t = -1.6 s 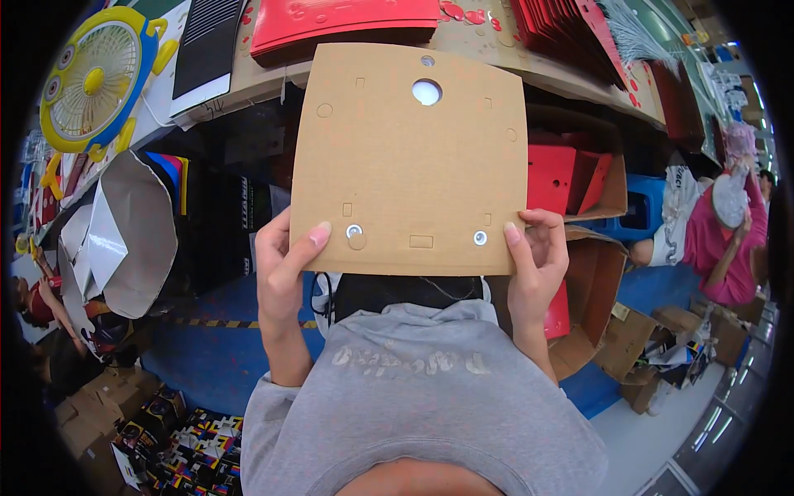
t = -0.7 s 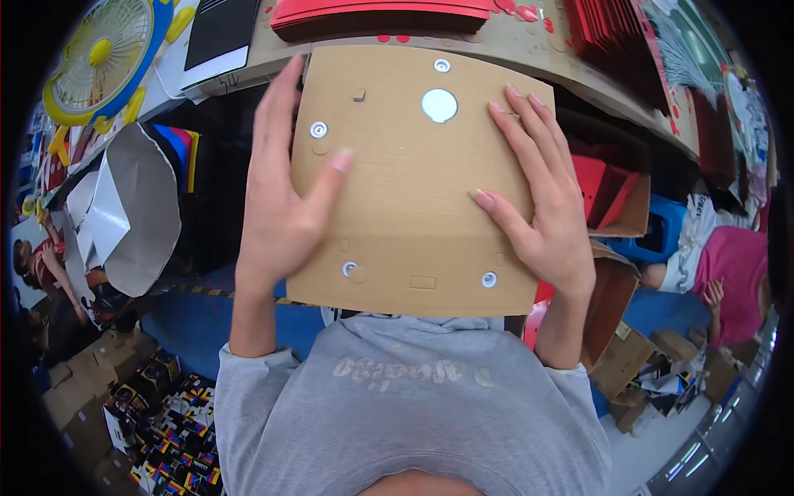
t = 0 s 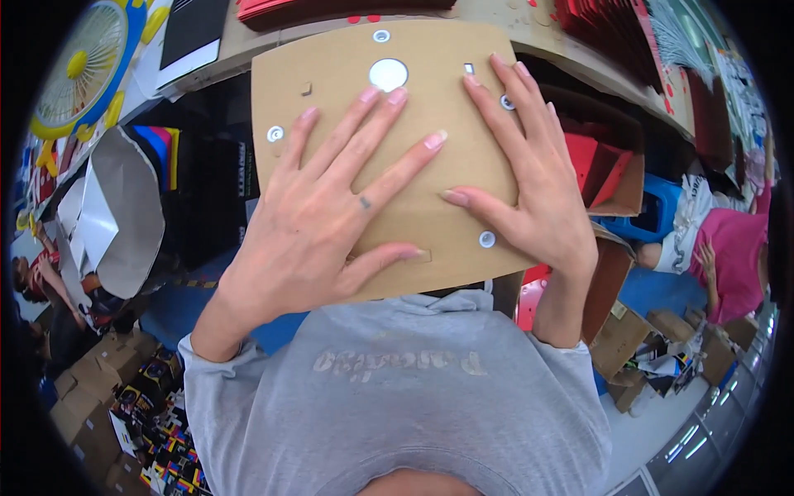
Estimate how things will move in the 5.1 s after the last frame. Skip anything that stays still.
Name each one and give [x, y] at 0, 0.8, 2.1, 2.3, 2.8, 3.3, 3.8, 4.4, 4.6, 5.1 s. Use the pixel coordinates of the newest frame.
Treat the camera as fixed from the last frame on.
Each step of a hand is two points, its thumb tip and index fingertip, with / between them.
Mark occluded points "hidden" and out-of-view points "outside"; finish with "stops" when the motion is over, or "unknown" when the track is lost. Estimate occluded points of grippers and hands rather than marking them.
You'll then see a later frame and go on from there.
thin silver twist tie: hidden hidden hidden hidden hidden [666, 23] [614, 174] [637, 208] [637, 201] [615, 210]
left hand: [411, 260]/[428, 146] [398, 277]/[398, 129] [382, 265]/[403, 160] [377, 265]/[391, 165] [393, 260]/[411, 156] [411, 285]/[426, 150] [389, 282]/[425, 184] [379, 269]/[473, 213] [378, 273]/[473, 214] [380, 280]/[472, 216]
right hand: [456, 196]/[471, 87] [437, 271]/[423, 226] [484, 245]/[508, 239] [635, 123]/[631, 107] [665, 51]/[661, 47] [677, 21]/[674, 13] [534, 224]/[512, 193] [554, 234]/[515, 203] [547, 227]/[510, 197] [555, 224]/[523, 199]

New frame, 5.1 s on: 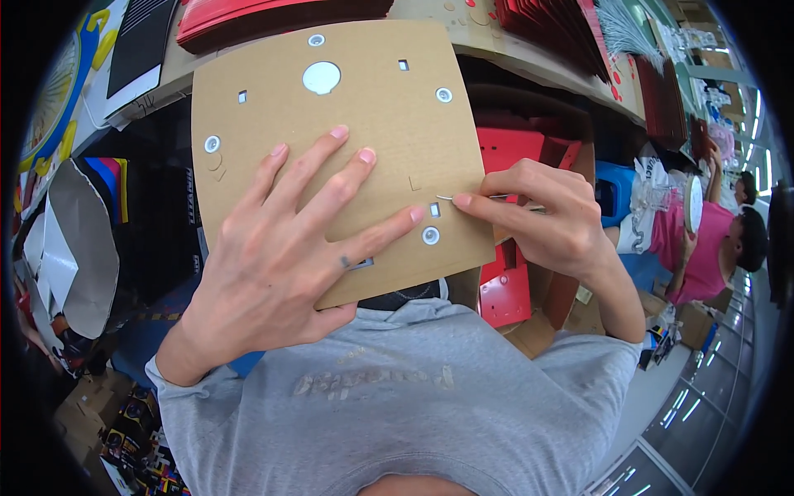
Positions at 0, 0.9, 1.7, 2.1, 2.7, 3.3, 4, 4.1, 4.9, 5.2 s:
brown cardboard panel with holes: [339, 155] [330, 157] [329, 155] [331, 155] [331, 155] [329, 148] [326, 150] [327, 150] [340, 158] [327, 167]
thin silver twist tie: [564, 198] [590, 214] [573, 187] [570, 196] [564, 209] [552, 178] [537, 183] [533, 183] [450, 213] [440, 220]
left hand: [329, 295]/[413, 221] [326, 300]/[407, 225] [329, 301]/[401, 225] [337, 298]/[394, 232] [335, 295]/[394, 232] [324, 291]/[389, 227] [389, 209]/[381, 193] [389, 210]/[381, 193] [294, 231]/[268, 237] [283, 253]/[226, 155]
right hand: [503, 220]/[465, 198] [494, 238]/[449, 212] [498, 247]/[448, 211] unknown

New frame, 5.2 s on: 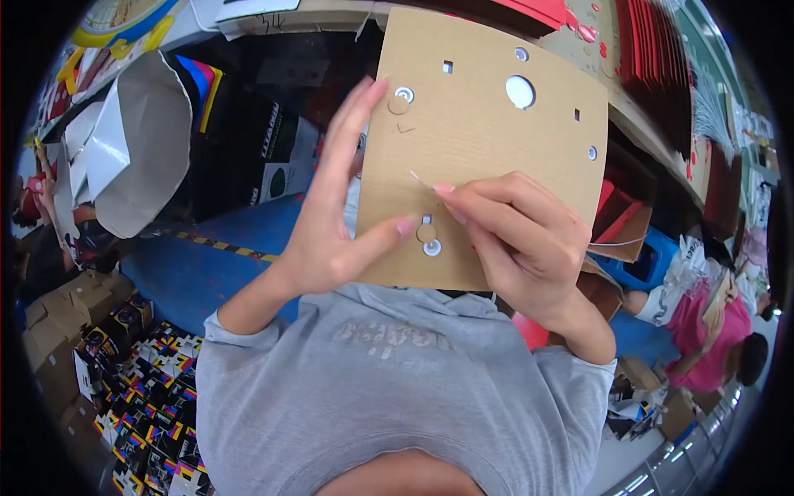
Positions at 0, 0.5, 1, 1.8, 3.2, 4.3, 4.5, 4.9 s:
brown cardboard panel with holes: [486, 159] [475, 156] [467, 155] [467, 153] [474, 155] [499, 146] stops
thin silver twist tie: [564, 238] [541, 227] [533, 241] [531, 241] [560, 252] [568, 240] [575, 240] [590, 252]
left hand: [409, 218]/[389, 105] [404, 212]/[376, 78] [400, 214]/[372, 75] [398, 208]/[374, 71] [399, 208]/[386, 73] [387, 186]/[410, 155] [377, 189]/[368, 82] [408, 188]/[380, 71]
right hand: [466, 213]/[448, 190] [470, 208]/[440, 183] [491, 255]/[456, 219] [480, 253]/[436, 216] [508, 255]/[478, 229] [460, 215]/[442, 175] [454, 213]/[446, 183] [468, 229]/[458, 200]

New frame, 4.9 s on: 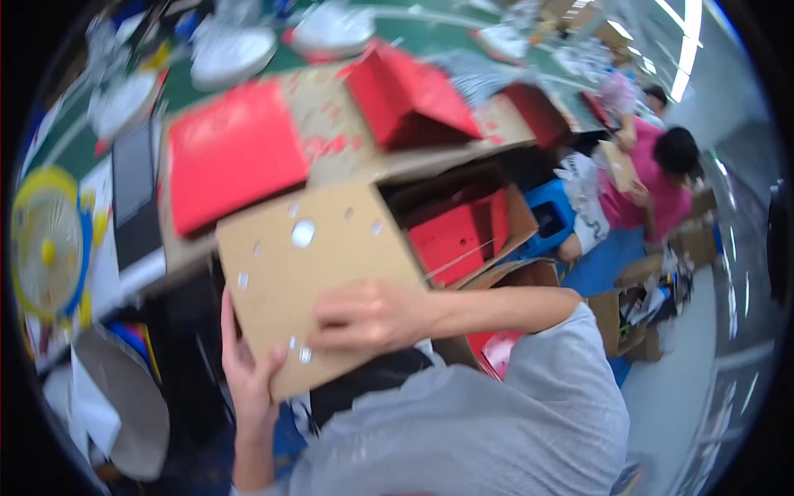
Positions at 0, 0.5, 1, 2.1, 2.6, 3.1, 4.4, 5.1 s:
brown cardboard panel with holes: [323, 283] [310, 287] [307, 287] [301, 289] [307, 288] [299, 283] [312, 296] [327, 288]
thin silver twist tie: [428, 290] [379, 302] [387, 295] [371, 305] [370, 308] [361, 301] [356, 327] [419, 282]
left hand: [287, 347]/[234, 286] [290, 342]/[235, 280] [293, 345]/[239, 284] [284, 354]/[235, 291] [289, 355]/[239, 291] [282, 352]/[225, 294] [263, 311]/[242, 278] [367, 318]/[358, 256]
right hand: [340, 344]/[317, 334] [353, 333]/[313, 330] [369, 339]/[317, 335] [354, 342]/[308, 335] [351, 340]/[313, 332] [345, 333]/[311, 326] [356, 387]/[303, 359] [530, 163]/[509, 123]

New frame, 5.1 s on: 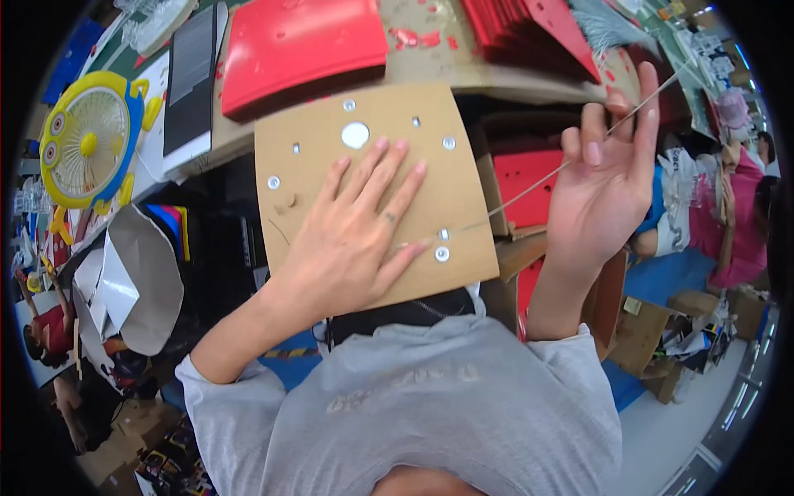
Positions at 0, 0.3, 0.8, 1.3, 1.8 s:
brown cardboard panel with holes: [372, 196] [365, 203] [362, 218] [359, 222] [360, 227]
thin silver twist tie: [484, 218] [488, 214] [493, 243] [479, 251] [480, 256]
left hand: [411, 242]/[419, 167] [404, 267]/[412, 188] [403, 286]/[411, 179] [408, 295]/[407, 176] [409, 298]/[406, 173]
right hand: [655, 123]/[637, 66] [599, 25]/outside [603, 15]/outside [476, 179]/[442, 148] [472, 190]/[432, 155]

